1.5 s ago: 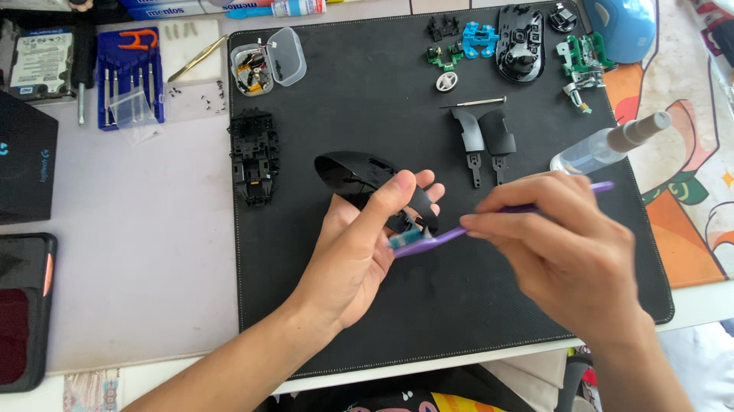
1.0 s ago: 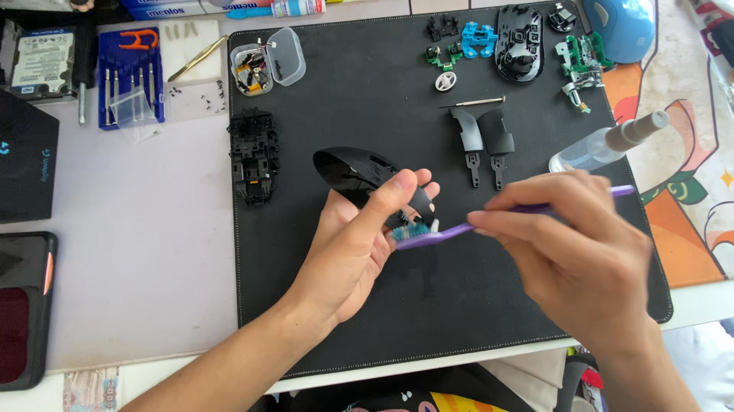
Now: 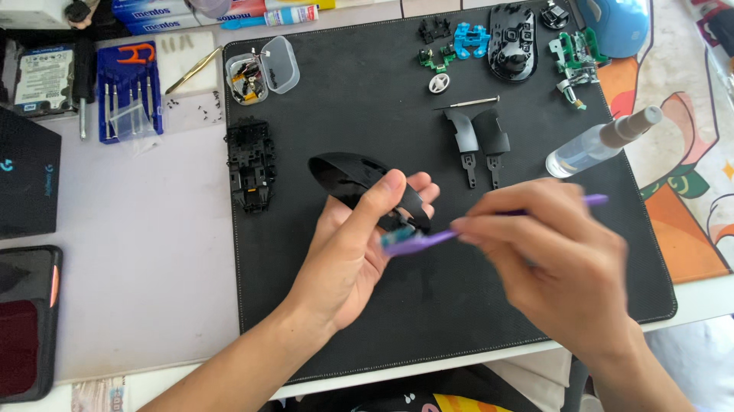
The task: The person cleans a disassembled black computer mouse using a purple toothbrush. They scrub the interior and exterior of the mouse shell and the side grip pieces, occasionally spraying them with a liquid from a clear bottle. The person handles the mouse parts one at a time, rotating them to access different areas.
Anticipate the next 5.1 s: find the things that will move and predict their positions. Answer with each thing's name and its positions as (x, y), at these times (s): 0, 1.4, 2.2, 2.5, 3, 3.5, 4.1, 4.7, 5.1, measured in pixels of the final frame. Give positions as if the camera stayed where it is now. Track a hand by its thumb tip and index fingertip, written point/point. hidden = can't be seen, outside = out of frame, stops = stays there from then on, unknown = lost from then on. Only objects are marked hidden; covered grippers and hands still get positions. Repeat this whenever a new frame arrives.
black mouse top shell: (365, 188) (348, 182) (398, 221) (398, 217) (388, 208) (381, 193) (405, 179) (224, 164) (240, 174)
purple toothbrush: (495, 221) (515, 244) (491, 249) (521, 226) (506, 242) (509, 247) (521, 260) (526, 275) (525, 271)
left hand: (394, 178)/(413, 181) (371, 166)/(397, 175) (365, 244)/(392, 177) (369, 241)/(391, 174) (354, 231)/(383, 168) (330, 193)/(376, 153) (444, 230)/(385, 120) (184, 176)/(258, 154) (195, 161)/(267, 164)
right hand: (467, 222)/(461, 233) (495, 247)/(488, 249) (465, 250)/(453, 243) (503, 218)/(495, 218) (483, 237)/(478, 237) (490, 248)/(486, 244) (522, 273)/(512, 260) (549, 292)/(533, 288) (532, 291)/(522, 284)

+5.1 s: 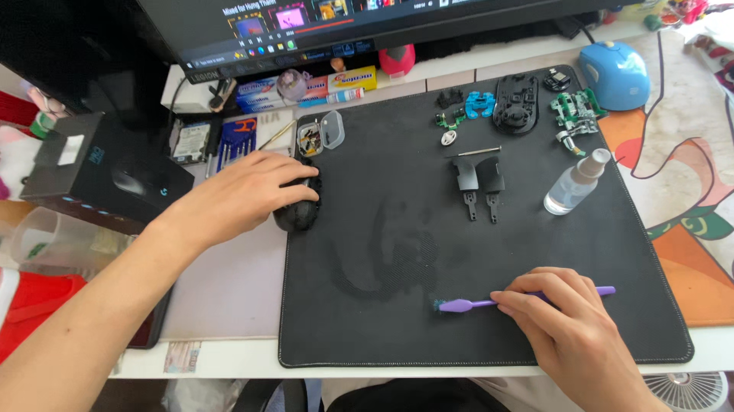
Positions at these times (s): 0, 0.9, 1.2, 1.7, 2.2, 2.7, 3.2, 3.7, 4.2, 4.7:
dark mouse button piece: (467, 179) (467, 179) (467, 179) (469, 177) (428, 207) (412, 243) (411, 243) (443, 237) (452, 237) (452, 237)
dark mouse button piece: (491, 179) (491, 179) (491, 179) (491, 179) (491, 179) (491, 179) (491, 179) (488, 171) (420, 227) (425, 238)
left hand: (266, 191)/(310, 195) (433, 213)/(430, 163) (482, 198)/(466, 153) (462, 198)/(461, 170) (419, 219)/(423, 190) (405, 268)/(400, 220) (402, 271)/(406, 210) (436, 264)/(438, 195) (406, 282)/(407, 175) (397, 284)/(418, 187)
right hand: (510, 307)/(499, 298) (508, 302)/(499, 294) (510, 297)/(499, 285) (508, 296)/(498, 282) (503, 295)/(496, 285) (567, 219)/(677, 174) (470, 218)/(469, 192) (478, 195)/(480, 181) (402, 239)/(413, 227) (418, 255)/(429, 243)

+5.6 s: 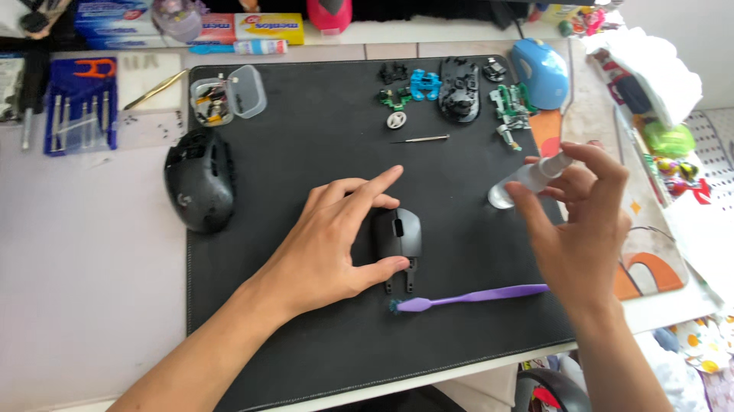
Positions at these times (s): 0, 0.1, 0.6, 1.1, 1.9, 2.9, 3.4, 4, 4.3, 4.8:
purple toothbrush: (473, 298) (473, 298) (473, 298) (473, 298) (473, 298) (473, 298) (473, 298) (514, 262) (512, 286) (482, 277)
dark mouse button piece: (411, 237) (411, 237) (411, 237) (411, 237) (411, 237) (397, 233) (388, 234) (371, 210) (363, 199) (363, 199)
dark mouse button piece: (387, 238) (387, 238) (387, 238) (387, 238) (387, 238) (370, 235) (362, 235) (362, 253) (408, 274) (411, 274)
clear spray bottle: (532, 177) (535, 187) (513, 258) (483, 255) (531, 240) (539, 168) stops
left hand: (403, 267)/(397, 170) (403, 269)/(397, 171) (362, 216)/(379, 159) (346, 215)/(378, 165) (399, 274)/(398, 182) (386, 270)/(383, 168) (380, 265)/(381, 173) (395, 291)/(412, 201) (424, 324)/(444, 218) (413, 304)/(443, 217)
right hand: (511, 185)/(570, 151) (524, 185)/(576, 137) (477, 266)/(502, 207) (461, 261)/(456, 224) (496, 245)/(521, 189) (511, 162)/(551, 120) (491, 306)/(493, 259) (524, 275)/(523, 260) (513, 288)/(516, 286) (479, 277)/(481, 272)

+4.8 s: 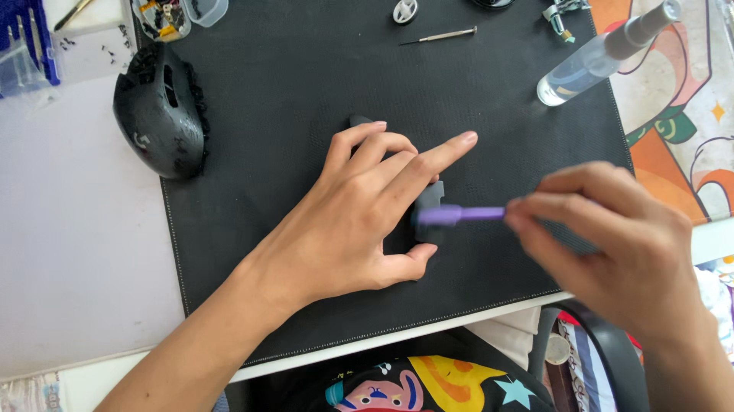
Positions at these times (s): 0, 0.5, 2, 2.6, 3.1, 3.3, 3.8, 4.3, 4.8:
purple toothbrush: (516, 214) (517, 182) (526, 180) (526, 179) (524, 186) (533, 173) (531, 185) (527, 188) (543, 195)
left hand: (430, 249)/(468, 140) (432, 250)/(466, 132) (432, 250)/(460, 126) (435, 251)/(461, 132) (431, 251)/(463, 132) (433, 247)/(466, 133) (431, 254)/(466, 135) (429, 248)/(468, 138) (435, 246)/(476, 139)
right hand: (513, 214)/(516, 209) (507, 182)/(508, 181) (503, 187)/(511, 185) (501, 184)/(508, 186) (503, 191)/(510, 191) (511, 178)/(515, 175) (504, 188)/(507, 193) (512, 198)/(510, 196) (515, 204)/(522, 203)

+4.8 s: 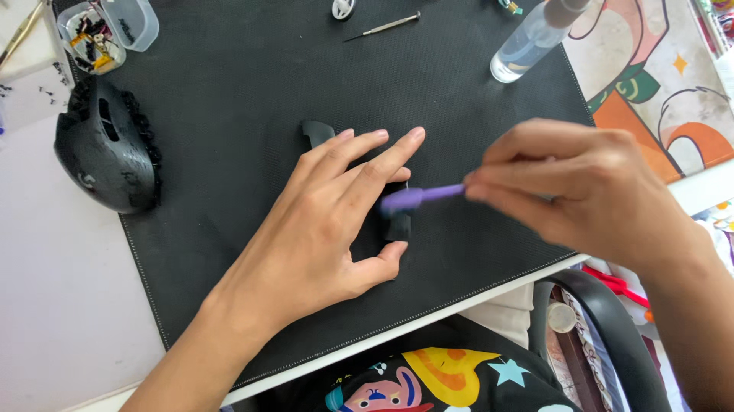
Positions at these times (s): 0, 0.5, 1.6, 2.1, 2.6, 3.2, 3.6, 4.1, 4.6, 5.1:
purple toothbrush: (476, 187) (476, 195) (481, 227) (483, 229) (473, 214) (452, 207) (454, 196) (441, 190) (447, 182) (452, 174)
left hand: (401, 244)/(418, 133) (398, 240)/(420, 157) (402, 256)/(401, 137) (399, 250)/(403, 134) (402, 249)/(400, 132) (404, 252)/(398, 131) (407, 253)/(400, 130) (405, 255)/(397, 130) (404, 250)/(402, 130) (407, 253)/(401, 121)
right hand: (472, 191)/(480, 189) (475, 201)/(480, 197) (485, 234)/(484, 228) (487, 237)/(487, 233) (476, 224)/(481, 217) (445, 209)/(452, 209) (451, 198)/(456, 199) (430, 192)/(437, 195) (438, 180)/(443, 187) (443, 172)/(448, 179)

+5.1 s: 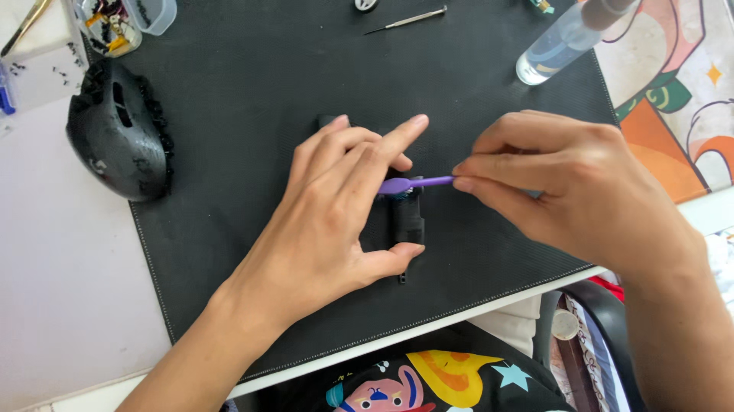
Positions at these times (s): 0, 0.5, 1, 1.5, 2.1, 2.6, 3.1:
purple toothbrush: (470, 177) (476, 176) (495, 170) (500, 171) (479, 184) (471, 211) (493, 222)
left hand: (418, 256)/(422, 119) (419, 255)/(420, 121) (418, 255)/(423, 125) (416, 256)/(421, 127) (418, 258)/(424, 127) (423, 259)/(430, 126) (435, 247)/(438, 138)
right hand: (461, 175)/(466, 182) (471, 170)/(475, 180) (490, 170)/(490, 173) (494, 172)/(499, 176) (474, 184)/(487, 187) (465, 204)/(481, 215) (492, 225)/(495, 220)

